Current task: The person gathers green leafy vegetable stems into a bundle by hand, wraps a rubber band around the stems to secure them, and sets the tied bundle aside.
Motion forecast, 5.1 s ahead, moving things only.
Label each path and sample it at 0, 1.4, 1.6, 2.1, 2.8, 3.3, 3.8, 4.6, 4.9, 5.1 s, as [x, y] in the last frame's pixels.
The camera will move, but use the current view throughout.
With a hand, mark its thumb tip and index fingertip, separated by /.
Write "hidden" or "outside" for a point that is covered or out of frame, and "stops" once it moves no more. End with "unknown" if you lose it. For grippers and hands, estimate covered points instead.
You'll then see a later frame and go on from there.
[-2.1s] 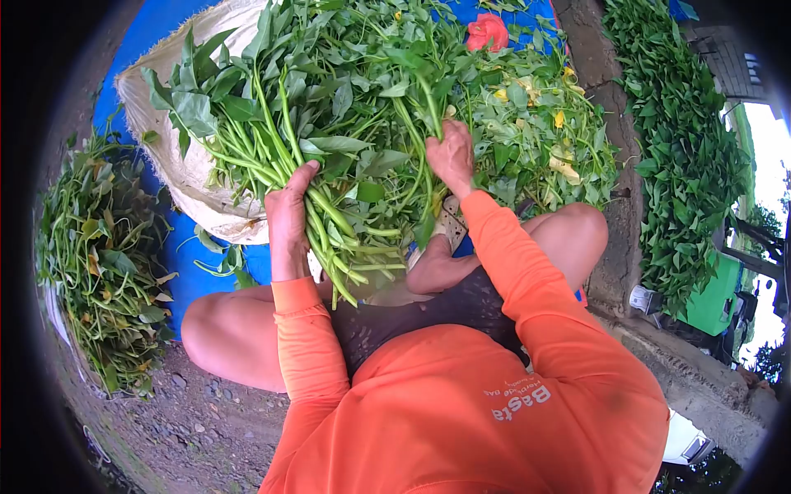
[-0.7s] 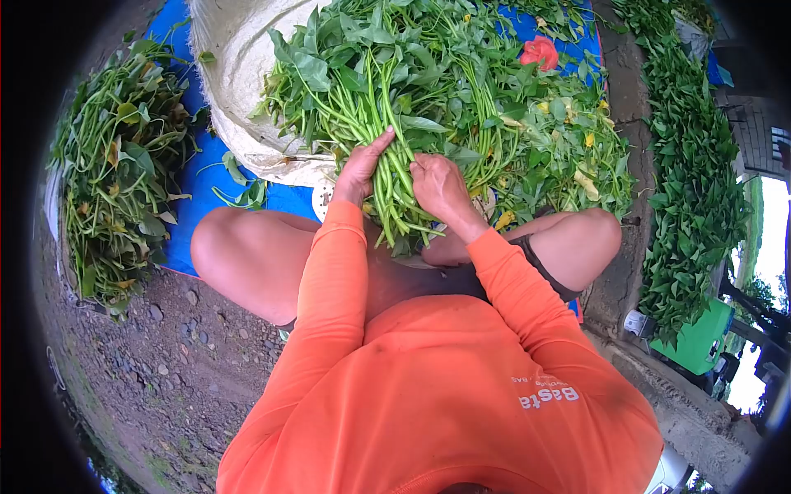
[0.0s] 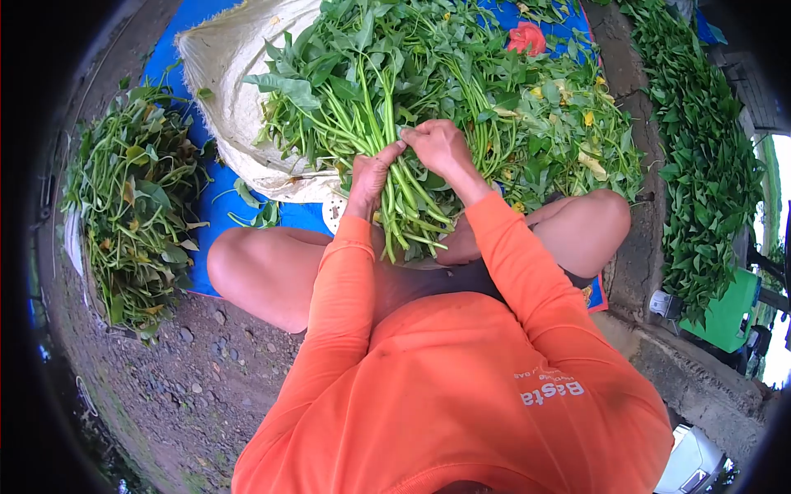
bundle of green leafy stems: [371, 136] [358, 109] [356, 108] [357, 116] [386, 123] [457, 11] [490, 67] [535, 73] [428, 26] outside
single green leafy stem: hidden [471, 101] [489, 77] [513, 59] hidden hidden hidden hidden hidden hidden
left hand: [402, 145]/[402, 144] [389, 117]/[383, 121] [387, 120]/[383, 123] [389, 124]/[391, 129] [420, 134]/[421, 136] [380, 70]/[374, 25] [399, 102]/[411, 44] [423, 102]/[446, 38] [295, 70]/[328, 16] [323, 10]/outside
right hand: [408, 133]/[418, 135] [474, 133]/[483, 134] [505, 103]/[512, 99] [531, 93]/[525, 88] [434, 162]/[430, 140] [527, 106]/[522, 73] [544, 74]/[549, 50] [514, 79]/[498, 81] [554, 73]/[556, 71] [627, 53]/[621, 46]

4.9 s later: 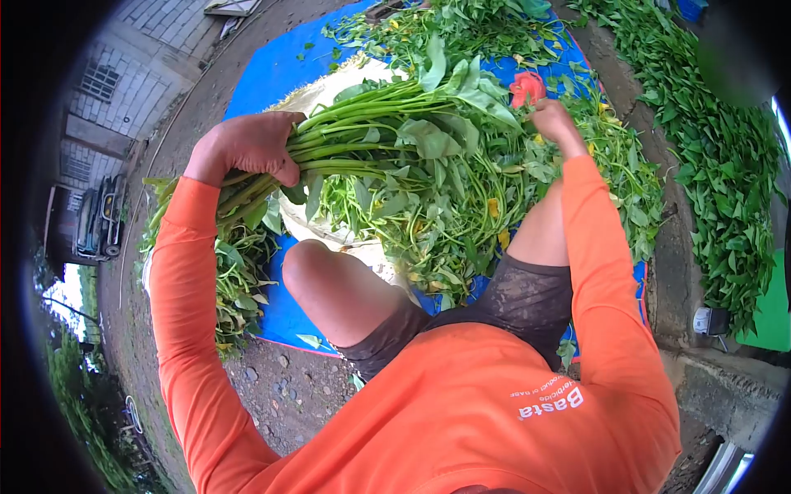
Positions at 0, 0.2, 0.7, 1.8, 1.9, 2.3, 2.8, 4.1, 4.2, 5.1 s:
bundle of green leafy stems: [365, 133] [374, 102] [515, 187] [450, 253] [453, 255] [458, 265] [456, 268] [475, 269] [475, 271] [479, 282]
left hand: [292, 181]/[310, 142] [306, 139]/[319, 99] [441, 177]/[459, 152] [403, 238]/[399, 223] [410, 243]/[408, 229] [413, 263]/[418, 239] [423, 250]/[419, 235] [480, 242]/[462, 268] [480, 242]/[465, 264] [478, 259]/[481, 269]
right hand: [527, 118]/[532, 115] [549, 74]/[546, 69] [456, 134]/[471, 140] [459, 275]/[453, 257] [459, 279]/[454, 262] [423, 257]/[410, 228] [436, 263]/[436, 245] [484, 283]/[480, 251] [484, 293]/[483, 260] [502, 300]/[518, 275]

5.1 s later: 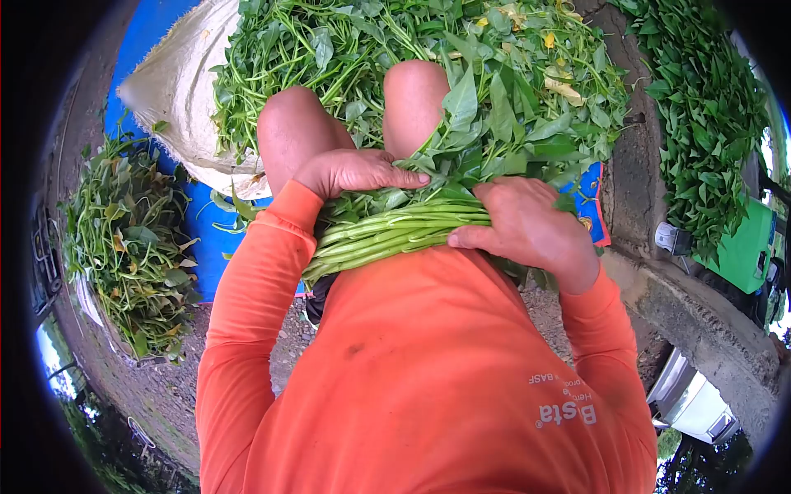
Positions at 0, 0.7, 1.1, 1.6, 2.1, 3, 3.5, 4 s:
bundle of green leafy stems: [433, 212] [466, 196] [466, 172] [443, 147] [406, 152] [401, 190] [374, 187] [414, 185]
left hand: [428, 183]/[428, 187] [407, 188]/[414, 196] [390, 172]/[403, 179] [353, 137]/[355, 122] [394, 146]/[391, 100] [371, 169]/[372, 113] [319, 200]/[318, 139] [375, 186]/[364, 144]
right hand: [468, 238]/[484, 201] [428, 231]/[431, 231] [416, 226]/[420, 218] [388, 187]/[376, 159] [414, 194]/[401, 171] [404, 174]/[381, 117] [416, 166]/[381, 124] [451, 161]/[410, 119]

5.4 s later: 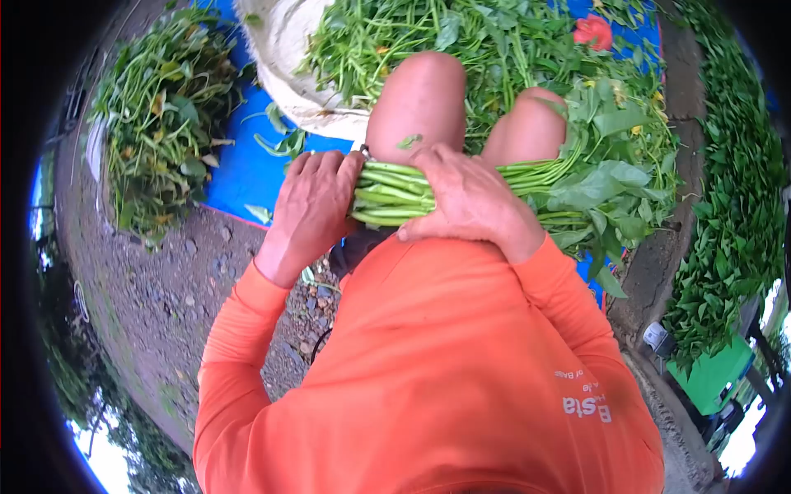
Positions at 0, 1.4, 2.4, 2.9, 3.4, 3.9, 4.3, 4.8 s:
bundle of green leafy stems: [482, 191] [491, 134] outside [493, 198] [523, 227] [538, 194] [532, 172] [575, 179]
dark curved knife: [580, 251] [580, 251] [580, 251] [580, 251] [580, 251] [580, 251] [557, 228] [574, 251]
left hand: [365, 214]/[363, 153] [424, 84]/[406, 64] unknown
right hand: [410, 217]/[422, 161] [471, 145]/[485, 86] unknown

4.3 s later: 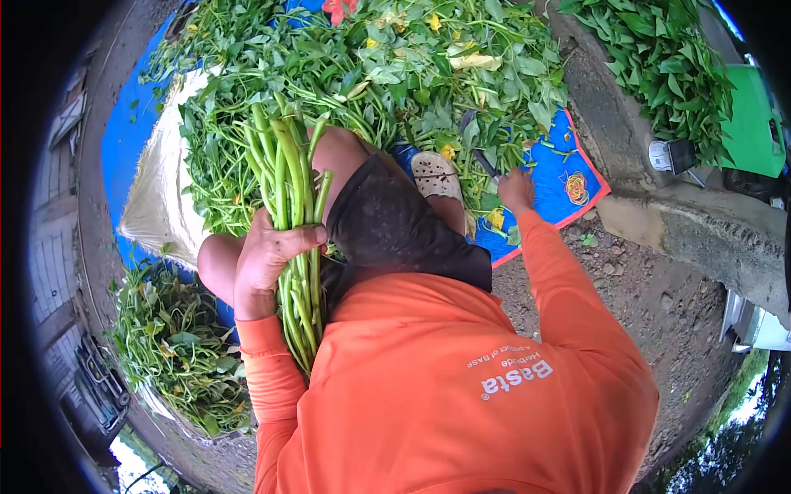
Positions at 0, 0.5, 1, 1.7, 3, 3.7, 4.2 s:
bundle of green leafy stems: [294, 235] [326, 193] [335, 185] [287, 209] [231, 291] [246, 281] [252, 290]
dark curved knife: [486, 163] [506, 171] [493, 171] [487, 134] [430, 182] stops
left hand: [324, 234]/[321, 188] [359, 192]/[360, 161] [367, 190]/[370, 155] [317, 198]/[319, 154] [237, 260]/[239, 233] [249, 236]/[251, 222] [238, 272]/[271, 233]
right hand: [497, 171]/[508, 170] [508, 181]/[507, 176] [493, 176]/[482, 150] [498, 169]/[504, 160] [219, 176]/[237, 153] [207, 199]/[232, 196] [206, 209]/[207, 156]

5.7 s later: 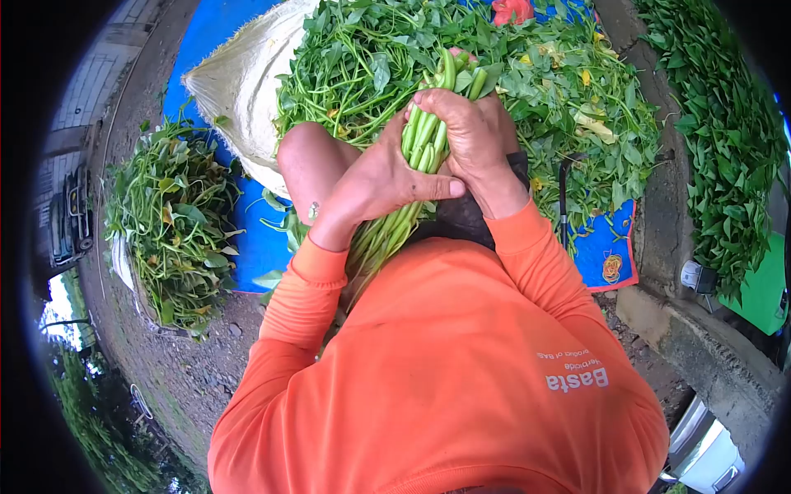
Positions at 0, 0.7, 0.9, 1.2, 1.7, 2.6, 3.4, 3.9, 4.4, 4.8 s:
bundle of green leafy stems: [408, 185] [351, 200] [217, 235] [220, 289] [223, 274] [210, 150] [242, 118] [239, 130] stops
curved green leafy stem: hidden hidden hidden [448, 70] [439, 63] outside [406, 23] [376, 24] [357, 4] [324, 21]
left hand: [453, 191]/[429, 119] [374, 210]/[379, 175] [193, 208]/[198, 188] [131, 285]/[135, 271] [168, 263]/[168, 254] [225, 121]/[217, 85] [267, 113]/[266, 74] [251, 124]/[253, 81] [242, 126]/[253, 65] [223, 140]/[251, 58]
right hand: [424, 100]/[442, 63] [510, 24]/[511, 12] [550, 20]/[561, 3] [469, 87]/[477, 93] [464, 78]/[471, 73] outside [548, 27]/[546, 19] [471, 6]/[473, 2] [445, 25]/[427, 37] [306, 45]/[273, 19]

